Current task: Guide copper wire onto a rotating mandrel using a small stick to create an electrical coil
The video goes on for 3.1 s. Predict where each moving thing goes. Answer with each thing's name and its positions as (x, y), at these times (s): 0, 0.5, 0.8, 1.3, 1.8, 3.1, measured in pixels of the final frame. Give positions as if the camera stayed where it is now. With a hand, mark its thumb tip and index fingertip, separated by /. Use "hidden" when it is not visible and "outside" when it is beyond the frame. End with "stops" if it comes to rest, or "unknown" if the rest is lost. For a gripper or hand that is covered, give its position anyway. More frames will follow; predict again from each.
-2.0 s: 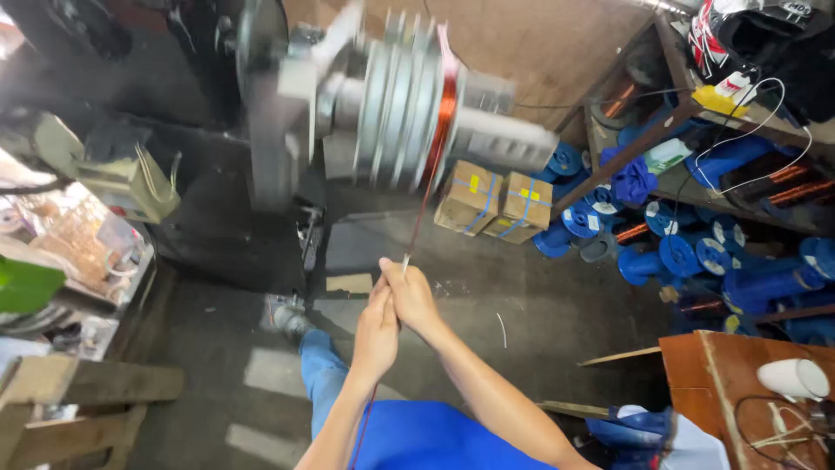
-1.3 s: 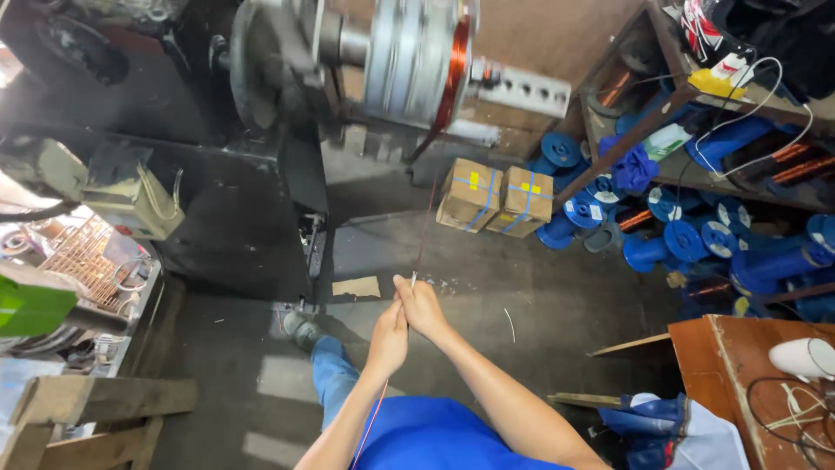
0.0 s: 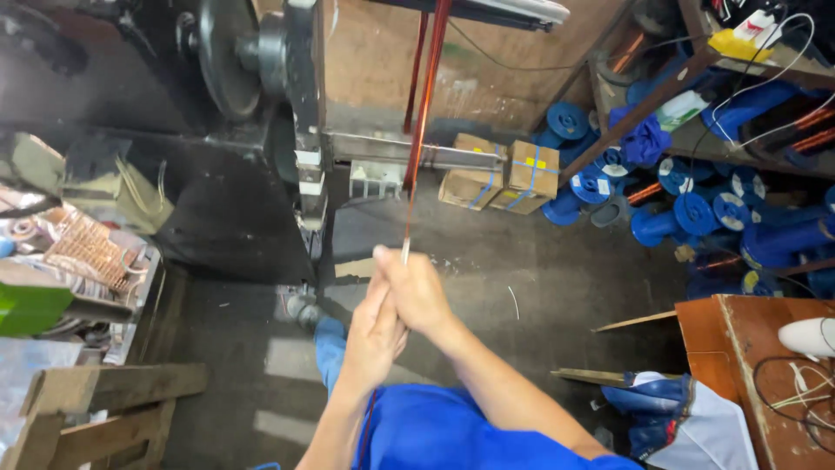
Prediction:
small white guide stick: (404, 251) (413, 249) (421, 224) (407, 242) (411, 248) (418, 246)
copper wire strand: (410, 219) (418, 216) (427, 179) (410, 222) (417, 208) (425, 199)
left hand: (397, 287)/(417, 276) (398, 283)/(409, 258) (407, 260)/(417, 232) (394, 274)/(404, 250) (400, 289)/(415, 270) (402, 284)/(406, 255)
right hand: (380, 250)/(377, 288) (388, 248)/(382, 286) (392, 225)/(386, 264) (384, 244)/(379, 279) (383, 249)/(377, 289) (393, 245)/(389, 280)

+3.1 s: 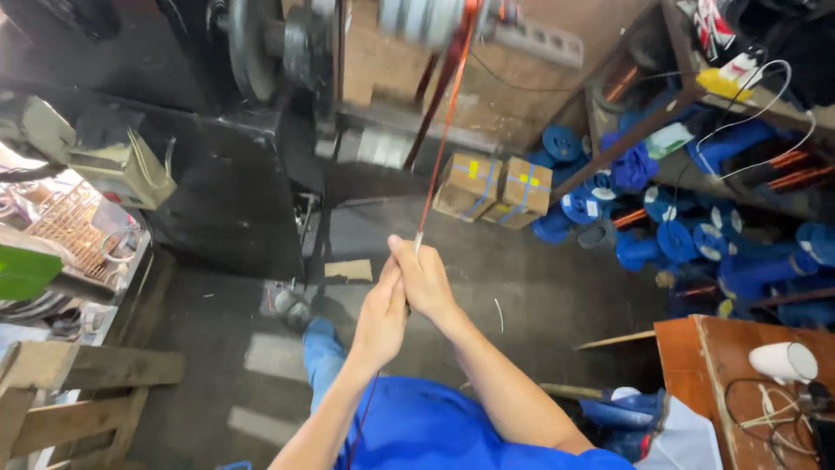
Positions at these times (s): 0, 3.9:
small white guide stick: (417, 243) (374, 299)
copper wire strand: (429, 198) (409, 186)
left hand: (401, 277)/(406, 250) (367, 370)/(377, 353)
right hand: (394, 240)/(386, 274) (437, 75)/(444, 50)

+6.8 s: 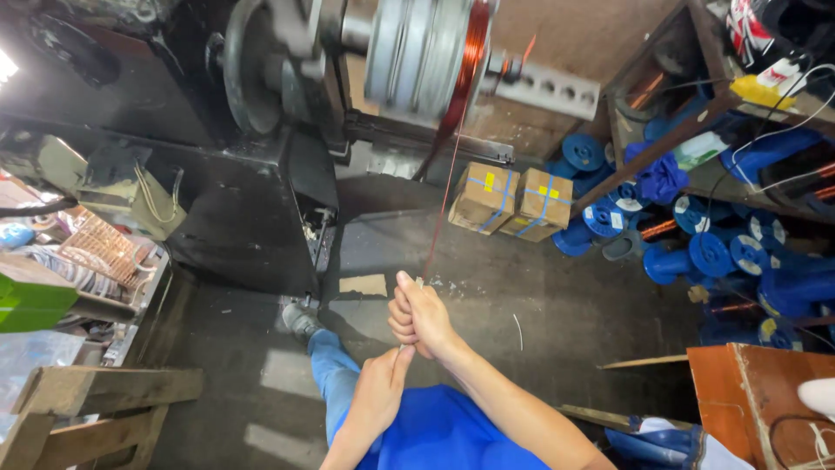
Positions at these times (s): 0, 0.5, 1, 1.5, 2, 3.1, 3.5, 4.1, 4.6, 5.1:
small white guide stick: (420, 283) (409, 276) (409, 277) (423, 242) (424, 244) (420, 261) (418, 263) (408, 265) (430, 242) (422, 257)
copper wire strand: (433, 238) (418, 247) (417, 255) (430, 219) (434, 203) (426, 237) (430, 221) (416, 244) (436, 221) (432, 223)
left hand: (409, 350)/(403, 377) (401, 344)/(393, 372) (400, 354)/(381, 389) (416, 320)/(398, 355) (416, 327)/(402, 369) (411, 322)/(404, 358) (410, 324)/(404, 358) (403, 320)/(399, 349) (415, 311)/(406, 345) (412, 316)/(404, 350)
right hand: (400, 272)/(417, 310) (391, 267)/(405, 304) (391, 269)/(409, 311) (407, 235)/(422, 279) (404, 243)/(426, 282) (399, 260)/(421, 289) (397, 262)/(421, 290) (390, 263)/(408, 288) (408, 242)/(425, 275) (399, 257)/(423, 284)

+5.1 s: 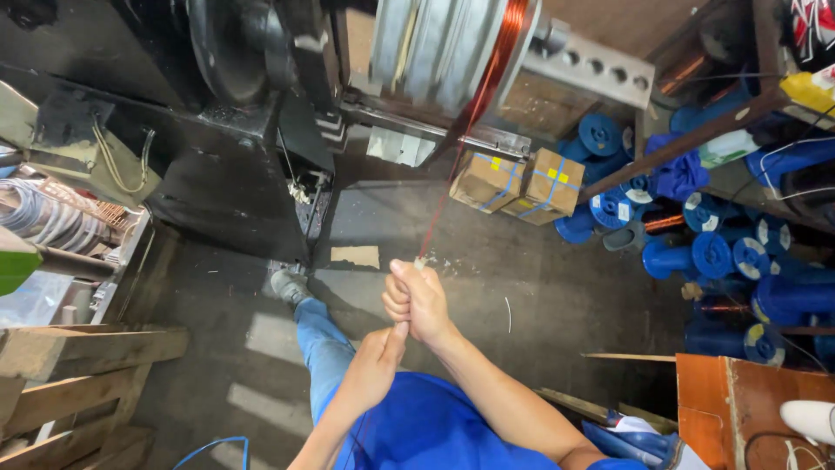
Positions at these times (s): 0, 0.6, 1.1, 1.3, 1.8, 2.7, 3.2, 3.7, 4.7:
small white guide stick: (419, 264) (421, 273) (410, 265) (409, 265) (438, 228) (425, 240) (419, 276) (408, 280) (412, 257)
copper wire strand: (433, 225) (427, 247) (425, 215) (416, 236) (448, 189) (433, 205) (434, 223) (418, 254) (420, 236)
left hand: (403, 323)/(391, 358) (402, 336)/(391, 371) (393, 320)/(385, 355) (393, 322)/(382, 358) (414, 302)/(396, 345) (404, 314)/(387, 358) (397, 338)/(385, 379) (394, 329)/(398, 356) (393, 319)/(395, 348)
right hand: (393, 263)/(417, 293) (402, 271)/(413, 306) (390, 263)/(405, 296) (390, 262)/(406, 296) (415, 224)/(429, 267) (404, 234)/(415, 276) (396, 273)/(414, 310) (392, 273)/(401, 306) (387, 253)/(403, 289)

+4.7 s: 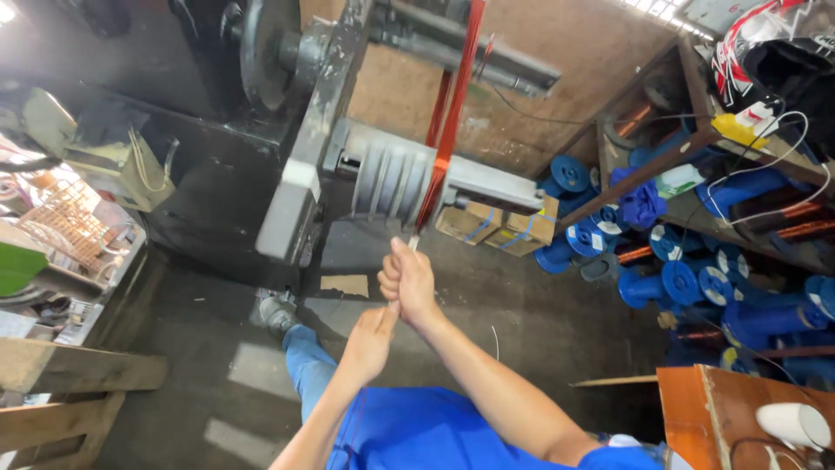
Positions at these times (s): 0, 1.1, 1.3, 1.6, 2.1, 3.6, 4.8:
small white guide stick: (414, 243) (437, 214) (411, 256) (408, 260) (402, 276) (419, 258) (413, 258)
copper wire strand: (420, 227) (447, 173) (416, 237) (425, 217) (412, 251) (422, 233) (417, 240)
left hand: (395, 305)/(396, 335) (410, 281)/(400, 323) (396, 312)/(390, 350) (395, 321)/(383, 363) (394, 326)/(387, 364) (401, 327)/(383, 357) (397, 315)/(390, 351)
right hand: (392, 240)/(406, 272) (419, 208)/(432, 248) (394, 252)/(405, 283) (390, 257)/(405, 291) (388, 271)/(397, 296) (403, 255)/(414, 289) (396, 255)/(405, 286)

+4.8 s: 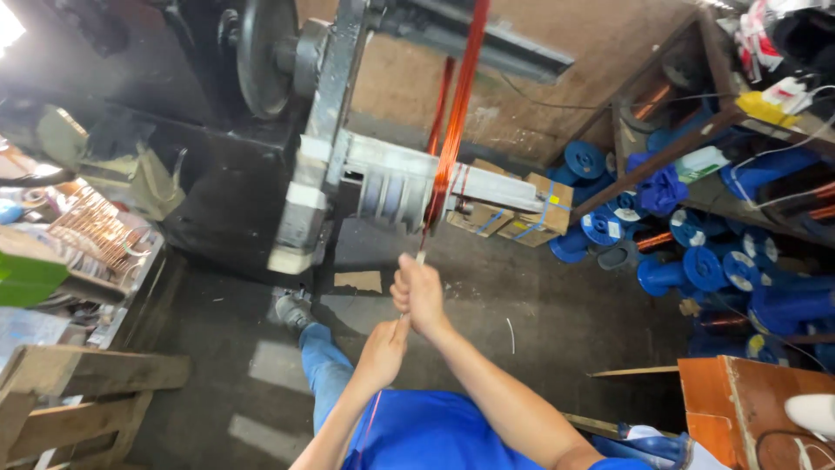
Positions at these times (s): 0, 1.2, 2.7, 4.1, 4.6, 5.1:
small white guide stick: (420, 258) (426, 247) (427, 249) (427, 252) (433, 253) (438, 216)
copper wire strand: (424, 240) (436, 218) (432, 227) (436, 214) (445, 207) (444, 185)
left hand: (407, 316)/(400, 352) (409, 309)/(405, 350) (410, 313)/(401, 350) (406, 307)/(409, 343) (415, 315)/(415, 359) (419, 291)/(414, 342)
right hand: (403, 256)/(413, 287) (407, 244)/(419, 279) (411, 244)/(421, 283) (409, 246)/(417, 282) (416, 249)/(428, 283) (420, 212)/(437, 252)

